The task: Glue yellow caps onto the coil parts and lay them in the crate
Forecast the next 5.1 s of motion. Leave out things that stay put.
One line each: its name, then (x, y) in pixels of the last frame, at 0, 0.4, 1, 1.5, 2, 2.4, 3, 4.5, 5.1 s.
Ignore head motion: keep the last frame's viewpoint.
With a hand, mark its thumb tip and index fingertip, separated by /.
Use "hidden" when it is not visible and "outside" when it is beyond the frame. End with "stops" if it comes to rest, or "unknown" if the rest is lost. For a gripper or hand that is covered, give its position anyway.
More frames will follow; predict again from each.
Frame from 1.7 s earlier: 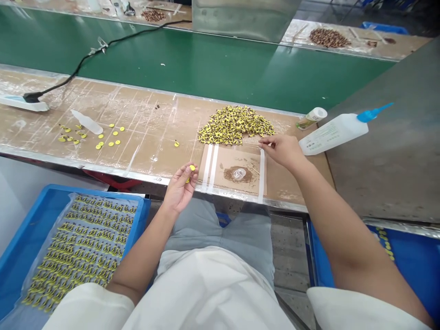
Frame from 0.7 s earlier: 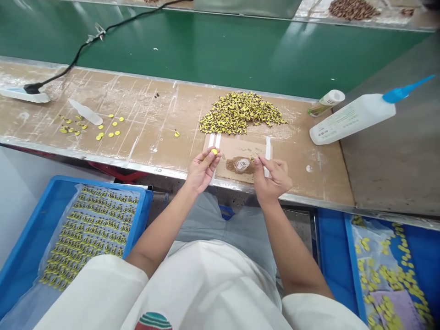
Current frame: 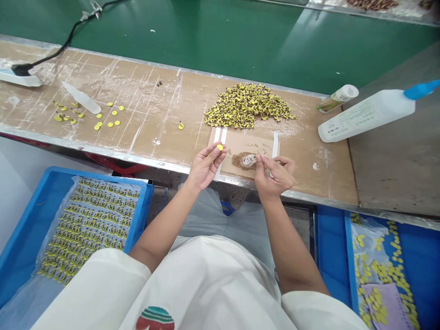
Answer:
yellow cap: (220, 147) (219, 148) (222, 149) (223, 149) (224, 149) (225, 151) (241, 162) (241, 163) (238, 165)
small yellow-black coil part: (256, 158) (257, 157) (257, 157) (255, 159) (254, 158) (259, 156) (253, 164) (246, 165) (241, 166)
left hand: (218, 150)/(221, 143) (218, 151)/(219, 144) (220, 152)/(220, 144) (221, 151)/(222, 145) (223, 153)/(224, 146) (224, 153)/(226, 147) (240, 163)/(245, 157) (242, 166)/(243, 159) (241, 169)/(240, 159)
right hand: (258, 160)/(260, 156) (259, 159)/(261, 155) (260, 160)/(262, 155) (259, 161)/(259, 156) (257, 160)/(258, 156) (265, 157)/(267, 154) (259, 164)/(264, 159) (250, 168)/(255, 164) (245, 168)/(250, 162)

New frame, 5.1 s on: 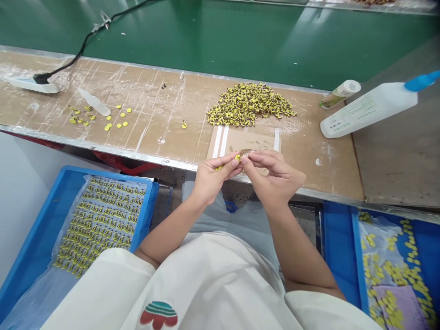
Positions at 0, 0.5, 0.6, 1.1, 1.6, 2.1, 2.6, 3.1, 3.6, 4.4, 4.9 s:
yellow cap: (238, 158) (233, 157) (231, 158) (212, 154) (196, 152) (184, 149) (182, 147) (186, 137) (189, 129) stops
small yellow-black coil part: (241, 159) (235, 158) (234, 159) (214, 155) (198, 152) (186, 150) (184, 146) (187, 135) (189, 125) stops
yellow cap: hidden hidden hidden hidden hidden hidden hidden hidden hidden (184, 155) (209, 160)
handful of yellow caps: (218, 169) (213, 169) (212, 169) (191, 167) (174, 165) (164, 163) (160, 163) (156, 163) (157, 163) (179, 165) (196, 164)
left hand: (240, 161)/(240, 153) (235, 162)/(235, 155) (233, 162)/(234, 155) (208, 157)/(206, 156) (188, 155)/(189, 152) (177, 153)/(176, 149) (166, 150)/(170, 147) (152, 151)/(161, 146) (150, 151)/(160, 146) (176, 152)/(184, 150) (207, 162)/(208, 154)
right hand: (245, 161)/(249, 155) (238, 157)/(242, 153) (236, 157)/(241, 154) (212, 153)/(215, 150) (193, 151)/(196, 149) (181, 149)/(184, 145) (176, 143)/(180, 138) (187, 126)/(189, 127) (182, 133)/(183, 129) (184, 157)/(191, 147) (211, 163)/(215, 153)

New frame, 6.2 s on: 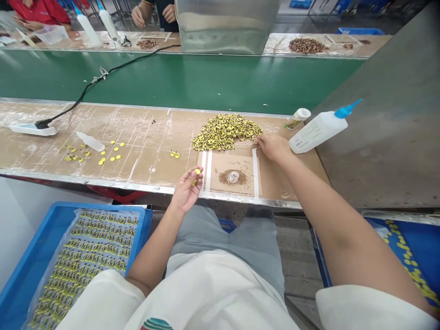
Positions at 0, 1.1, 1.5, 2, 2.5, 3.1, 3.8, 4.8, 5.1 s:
yellow cap: (198, 171) (203, 176) (204, 174) (207, 172) (206, 171) (206, 172) (208, 172) (219, 179) (221, 179)
small yellow-black coil part: (255, 140) (250, 149) (252, 150) (241, 173) (238, 173) (239, 174) (241, 174) (224, 179) (224, 179)
handful of yellow caps: (194, 182) hidden hidden (204, 182) (202, 183) (202, 184) (202, 185) hidden hidden
left hand: (196, 173)/(197, 168) (204, 179)/(203, 172) (205, 177)/(204, 171) (207, 174)/(208, 168) (206, 174)/(206, 168) (205, 173)/(206, 169) (207, 174)/(208, 169) (218, 181)/(222, 176) (219, 180)/(223, 176)
right hand: (258, 140)/(258, 141) (252, 151)/(253, 148) (254, 152)/(252, 151) (245, 175)/(242, 171) (242, 177)/(238, 173) (242, 176)/(240, 172) (244, 175)/(247, 171) (228, 180)/(231, 176) (228, 180)/(230, 176)

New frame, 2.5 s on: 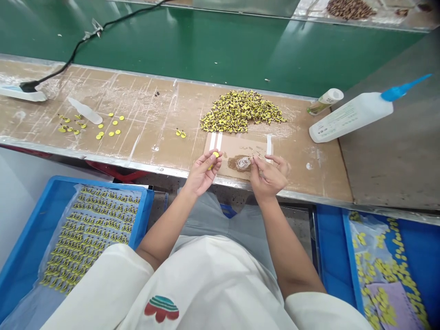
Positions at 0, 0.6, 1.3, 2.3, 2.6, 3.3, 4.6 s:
yellow cap: (216, 154) (215, 155) (218, 155) (233, 164) (234, 164) (235, 164) (201, 167)
small yellow-black coil part: (250, 159) (252, 159) (256, 160) (239, 163) (239, 163) (238, 164) (204, 168)
handful of yellow caps: (210, 167) (210, 167) (211, 169) hidden hidden hidden (187, 179)
left hand: (215, 157)/(216, 151) (215, 156)/(216, 151) (217, 157)/(219, 151) (232, 165)/(236, 160) (233, 165)/(237, 160) (233, 165)/(236, 161) (202, 172)/(200, 170)
right hand: (255, 163)/(250, 158) (255, 162)/(253, 158) (260, 161)/(264, 156) (244, 164)/(248, 160) (244, 165)/(247, 161) (243, 167)/(247, 163) (207, 167)/(209, 165)

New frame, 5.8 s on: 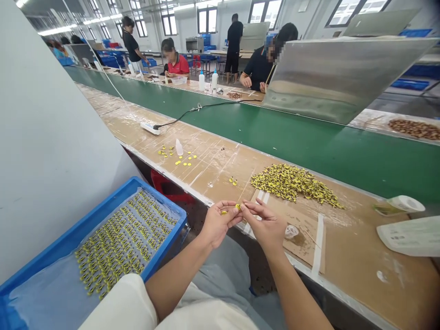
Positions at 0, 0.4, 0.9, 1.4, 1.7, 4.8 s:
yellow cap: (238, 207) (236, 206) (232, 202) (232, 197) (240, 190) (239, 186)
small yellow-black coil part: (240, 208) (239, 207) (234, 203) (234, 199) (244, 190) hidden
left hand: (239, 209)/(236, 206) (237, 209)/(236, 207) (234, 205)/(232, 204) (233, 202)/(230, 199) (223, 194)/(227, 197) unknown
right hand: (243, 208)/(244, 206) (242, 208)/(244, 204) (237, 203)/(239, 201) (237, 198)/(239, 195) (245, 190)/(248, 188) unknown

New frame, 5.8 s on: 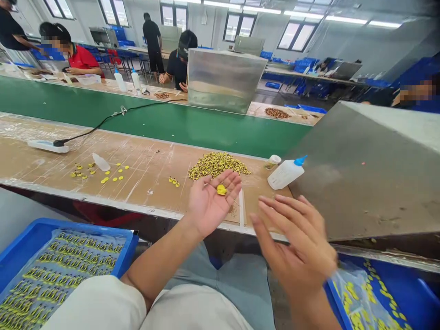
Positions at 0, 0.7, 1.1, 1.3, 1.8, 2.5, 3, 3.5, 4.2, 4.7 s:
yellow cap: hidden hidden hidden hidden (232, 199) (222, 193) (214, 182) (211, 182) stops
small yellow-black coil part: hidden hidden hidden hidden hidden hidden hidden (241, 174) (240, 187) (228, 201)
handful of yellow caps: (221, 190) (218, 197) (218, 200) (220, 201) (217, 205) (212, 195) (207, 183) (204, 182) (203, 185) (202, 189)
left hand: (214, 176)/(229, 168) (221, 188)/(230, 182) (224, 198)/(230, 184) (225, 201)/(232, 185) (224, 199)/(231, 191) (223, 193)/(225, 187) (213, 183)/(216, 181) (209, 184)/(213, 181) stops

